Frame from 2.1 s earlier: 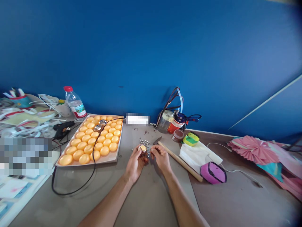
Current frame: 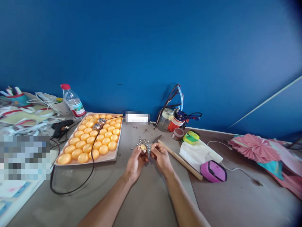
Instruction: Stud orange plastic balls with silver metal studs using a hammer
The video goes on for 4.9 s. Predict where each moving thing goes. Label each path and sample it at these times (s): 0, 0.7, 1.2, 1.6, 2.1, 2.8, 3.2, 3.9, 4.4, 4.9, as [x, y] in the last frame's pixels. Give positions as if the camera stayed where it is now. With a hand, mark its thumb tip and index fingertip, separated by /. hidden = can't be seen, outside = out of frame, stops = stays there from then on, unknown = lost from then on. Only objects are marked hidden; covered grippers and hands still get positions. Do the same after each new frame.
wooden-handled hammer: [177, 158] [177, 158] [165, 156] [165, 153] [162, 154] [174, 153] [175, 160] stops
left hand: [141, 148]/[144, 149] [140, 147]/[142, 149] [135, 145]/[139, 149] [135, 145]/[139, 149] [136, 145]/[140, 148] [138, 147]/[142, 146] [139, 147]/[142, 149] [140, 147]/[142, 148] stops
right hand: [152, 148]/[153, 148] [166, 149]/[165, 145] [159, 151]/[155, 146] [157, 149]/[157, 143] [155, 150]/[153, 145] [164, 146]/[164, 141] [165, 147]/[164, 144] [152, 150]/[149, 151] [154, 146]/[154, 147] [148, 151]/[148, 151]

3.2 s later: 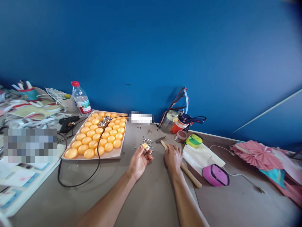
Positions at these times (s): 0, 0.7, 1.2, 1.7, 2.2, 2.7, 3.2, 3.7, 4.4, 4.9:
right hand: [168, 149]/[167, 145] [156, 150]/[152, 151] [159, 146]/[158, 147] [152, 151]/[153, 151] [152, 151]/[153, 152] [152, 151]/[153, 152] [157, 147]/[157, 149] [156, 150]/[153, 145] [157, 150]/[154, 150] [157, 147]/[155, 146]

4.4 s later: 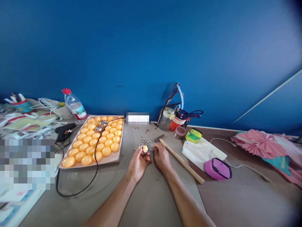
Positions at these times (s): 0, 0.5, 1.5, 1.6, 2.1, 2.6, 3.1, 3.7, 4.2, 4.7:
orange ball with silver studs: [145, 149] [146, 150] [144, 150] [144, 149] [148, 150] [146, 150] [143, 149] [143, 150] [142, 150] [134, 149]
wooden-handled hammer: [179, 158] [179, 158] [179, 158] [179, 158] [179, 158] [179, 161] [165, 155] [168, 154] [168, 152] [175, 156]
left hand: [141, 146]/[145, 150] [143, 147]/[147, 149] [146, 149]/[145, 146] [146, 150]/[145, 146] [146, 149]/[148, 148] [141, 147]/[147, 152] [138, 145]/[144, 151] [139, 146]/[144, 152] [139, 146]/[144, 148] [135, 146]/[137, 146]
right hand: [156, 149]/[153, 150] [155, 147]/[153, 146] [149, 153]/[149, 154] [149, 152]/[149, 154] [156, 146]/[156, 148] [167, 148]/[166, 146] [163, 151]/[158, 147] [163, 150]/[159, 146] [164, 146]/[161, 143] [167, 144]/[164, 141]

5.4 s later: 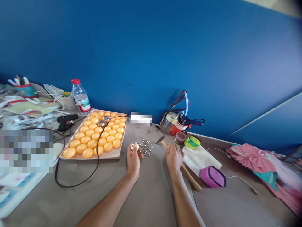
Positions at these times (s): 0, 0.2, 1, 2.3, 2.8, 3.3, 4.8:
right hand: [169, 147]/[168, 146] [168, 148]/[168, 146] [155, 150]/[151, 144] [142, 148]/[143, 147] [141, 150]/[140, 151] [143, 150]/[144, 151] [151, 147]/[148, 147]

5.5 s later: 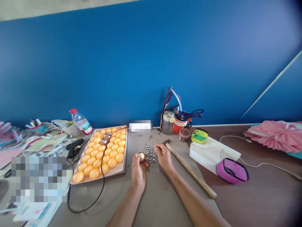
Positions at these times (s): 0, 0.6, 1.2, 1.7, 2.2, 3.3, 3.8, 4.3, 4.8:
wooden-handled hammer: [187, 167] [187, 167] [187, 167] [187, 167] [187, 167] [172, 160] [160, 173] [165, 168] [188, 165]
silver metal stud: [154, 147] [149, 149] [145, 155] [145, 156] hidden hidden hidden hidden hidden
right hand: [156, 148]/[154, 149] [150, 152]/[150, 151] [146, 156]/[147, 158] [146, 158]/[147, 159] [148, 154]/[149, 155] [161, 147]/[158, 149] [147, 155]/[144, 157] [150, 153]/[147, 153] [169, 149]/[169, 148]

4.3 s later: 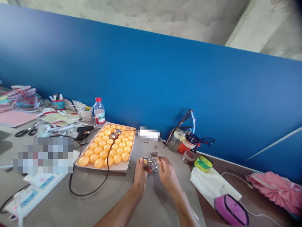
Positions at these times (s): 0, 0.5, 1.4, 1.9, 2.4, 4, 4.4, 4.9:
wooden-handled hammer: [171, 181] [189, 188] stops
right hand: [158, 161]/[153, 161] [172, 165]/[172, 164] [165, 172]/[163, 173] [161, 162]/[159, 161] [154, 166]/[155, 166] [164, 164]/[161, 162] [162, 167]/[159, 160] [162, 165]/[158, 164]

